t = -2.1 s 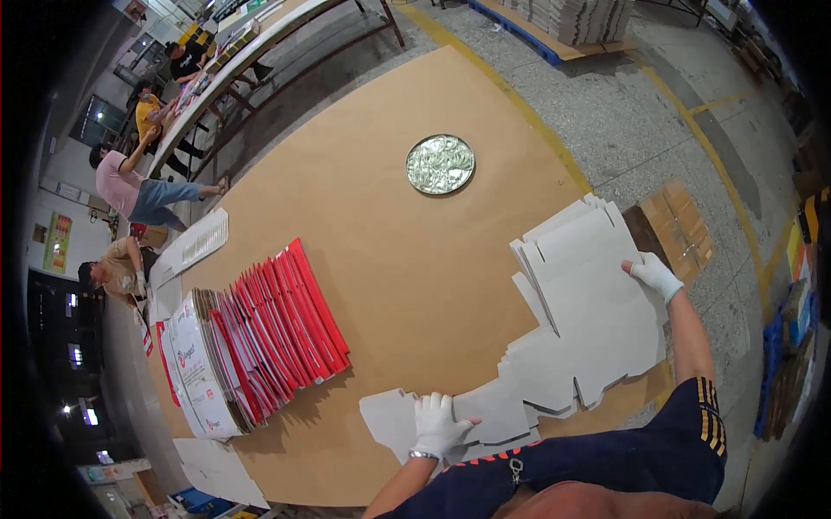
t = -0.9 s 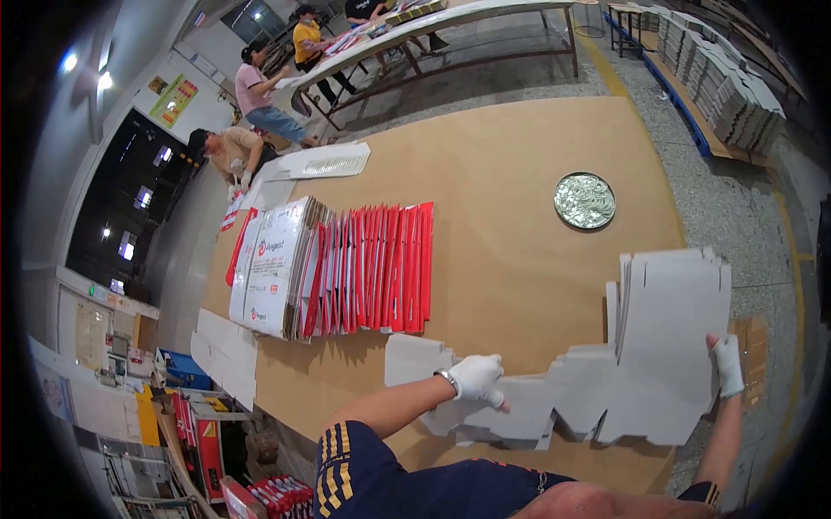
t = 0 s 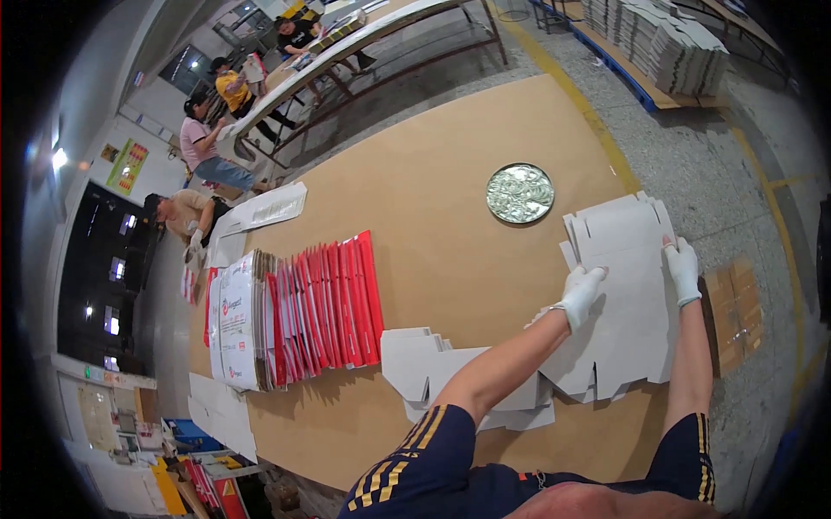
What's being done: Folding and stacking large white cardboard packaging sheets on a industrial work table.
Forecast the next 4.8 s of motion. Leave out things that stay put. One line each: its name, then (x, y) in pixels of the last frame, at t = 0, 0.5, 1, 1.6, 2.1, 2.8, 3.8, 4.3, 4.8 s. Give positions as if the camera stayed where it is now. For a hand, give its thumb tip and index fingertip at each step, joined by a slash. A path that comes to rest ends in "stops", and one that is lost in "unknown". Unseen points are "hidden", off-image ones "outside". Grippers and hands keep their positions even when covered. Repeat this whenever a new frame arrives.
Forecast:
stack of white die-cut cardboard sheets: (591, 340) (596, 346) (578, 371) (578, 431) (539, 465) (499, 500) (269, 481) (238, 449) (241, 430)
left hand: (607, 271)/(590, 272) (607, 260)/(593, 263) (634, 327)/(626, 301) (481, 448)/(479, 414) (451, 465)/(455, 452) outside/(415, 496) (257, 497)/(257, 494) (220, 455)/(220, 452) (226, 431)/(229, 428)
right hand: (665, 238)/(674, 240) (683, 238)/(683, 235) (732, 274)/(725, 264) (763, 393)/(758, 371) (714, 410)/(709, 394) (621, 462)/(628, 429) (275, 418)/(291, 427) (259, 409)/(271, 424) (244, 401)/(246, 398)

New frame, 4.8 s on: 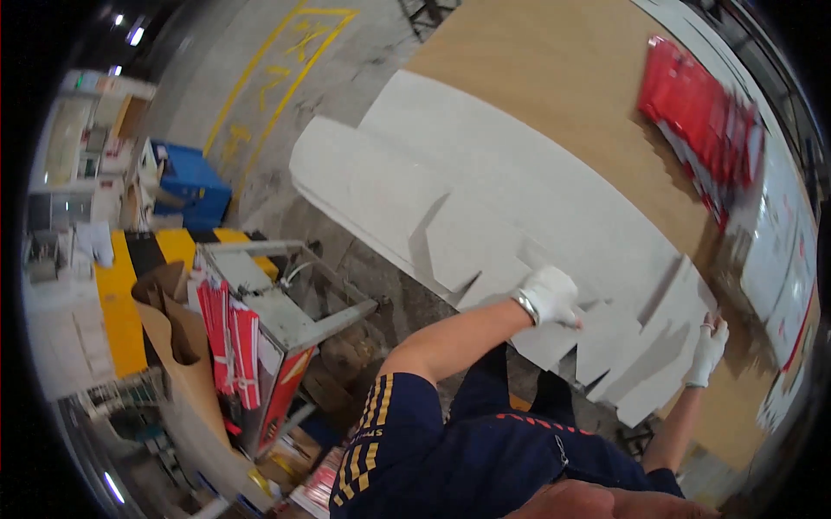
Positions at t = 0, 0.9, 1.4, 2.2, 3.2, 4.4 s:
stack of white die-cut cardboard sheets: (591, 324) (501, 279) (494, 274) (578, 332) (586, 331) (588, 341)
left hand: (578, 323)/(554, 303) (457, 279)/(446, 258) (461, 272)/(437, 239) (420, 250)/(406, 238) (421, 241)/(402, 228) (415, 242)/(413, 223)
right hand: (707, 314)/(714, 313) (515, 226)/(516, 221) (512, 233)/(514, 231) (638, 258)/(653, 247) (685, 332)/(692, 342) (611, 349)/(631, 312)

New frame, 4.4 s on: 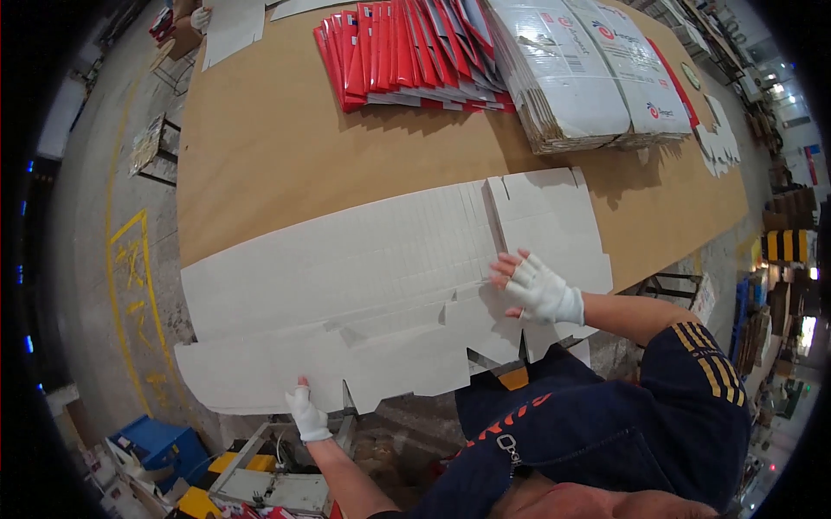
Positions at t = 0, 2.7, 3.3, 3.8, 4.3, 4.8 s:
stack of white die-cut cardboard sheets: (487, 324) (514, 334) (533, 324) (483, 330) (582, 299) (519, 317)
left hand: (302, 380)/(291, 365) (423, 395)/(407, 384) (522, 440)/(460, 374) (389, 369)/(354, 366) (613, 347)/(623, 320) (432, 436)/(384, 393)
right hand: (514, 310)/(497, 271) (537, 310)/(519, 281) (551, 299)/(533, 273) (557, 293)/(539, 266) (572, 313)/(556, 284) (554, 307)/(538, 279)

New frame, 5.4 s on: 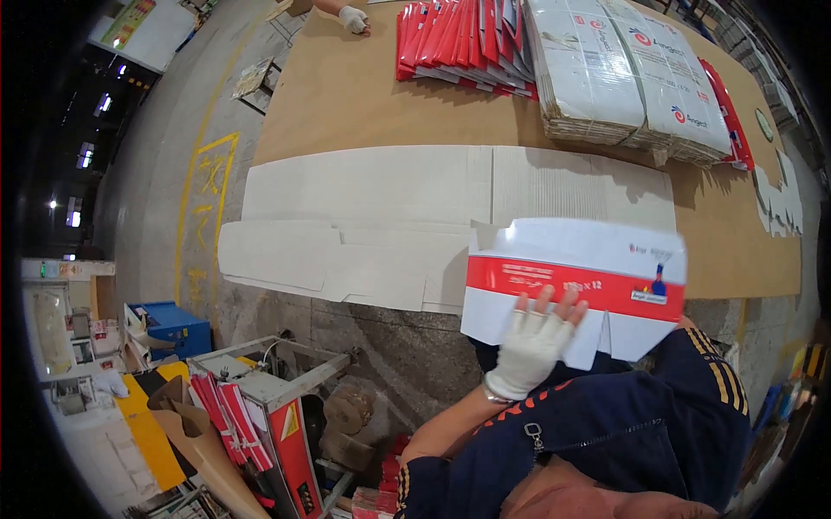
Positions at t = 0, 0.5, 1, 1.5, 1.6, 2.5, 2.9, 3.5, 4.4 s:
stack of white die-cut cardboard sheets: (571, 285) (456, 276) (414, 258) (402, 263) (402, 263) (400, 263) (417, 263) (457, 261) (481, 276)
left hand: (547, 331)/(560, 297) (313, 325)/(336, 277) (337, 275)/(333, 270) (340, 277)/(341, 272) (342, 278)/(342, 273) (341, 282)/(345, 279) (341, 280)/(342, 278) (322, 277)/(315, 274) (365, 289)/(363, 280)
right hand: (521, 297)/(510, 259) (542, 295)/(528, 256) (413, 222)/(404, 200) (376, 226)/(380, 220) (375, 227)/(379, 219) (373, 226)/(383, 228) (376, 225)/(382, 227) (462, 293)/(445, 254) (513, 304)/(501, 265)

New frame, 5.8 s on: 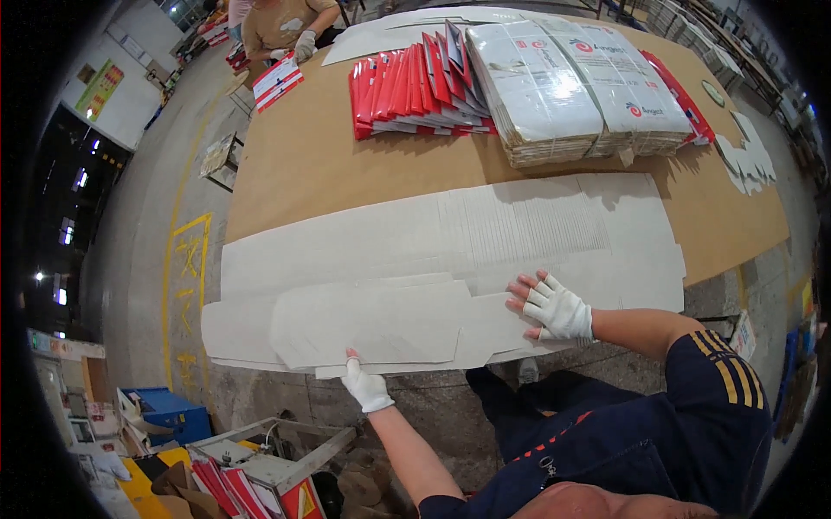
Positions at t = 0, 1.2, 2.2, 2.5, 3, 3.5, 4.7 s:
stack of white die-cut cardboard sheets: (487, 305) (490, 304) (500, 307) (501, 307) (506, 306) (506, 307) (407, 314)
left hand: (347, 349)/(348, 340) (351, 350)/(347, 344) (346, 349)/(346, 343) (345, 354)/(342, 343) (350, 354)/(346, 344) (324, 359)/(327, 344) (299, 355)/(305, 345)

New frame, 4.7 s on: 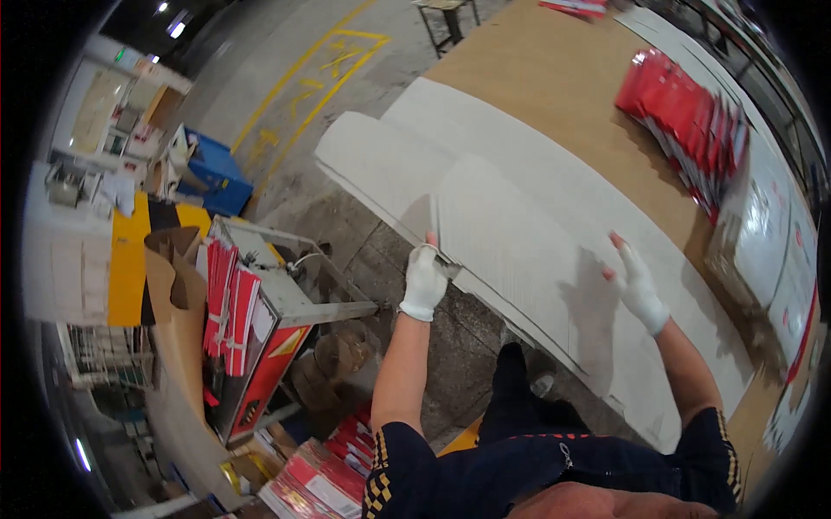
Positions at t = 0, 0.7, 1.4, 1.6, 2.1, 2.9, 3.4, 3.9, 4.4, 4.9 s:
stack of white die-cut cardboard sheets: (565, 292) (549, 263) (600, 318) (598, 326) (597, 326) (524, 271) (527, 268) (535, 264) (538, 262) (531, 265)
left hand: (435, 240)/(447, 235) (441, 214)/(450, 216) (424, 215)/(426, 212) (418, 220)/(419, 212) (416, 209)/(422, 204) (440, 240)/(419, 250) (445, 242)/(438, 243) (446, 244)/(436, 243) (448, 237)/(437, 240) (442, 244)/(438, 246)
right hand: (606, 275)/(613, 236) (518, 211)/(521, 210) (594, 276)/(598, 261) (599, 289)/(604, 273) (599, 289)/(604, 274) (496, 219)/(497, 189) (513, 205)/(518, 205) (519, 215)/(524, 222) (512, 208)/(521, 216) (515, 206)/(524, 209)

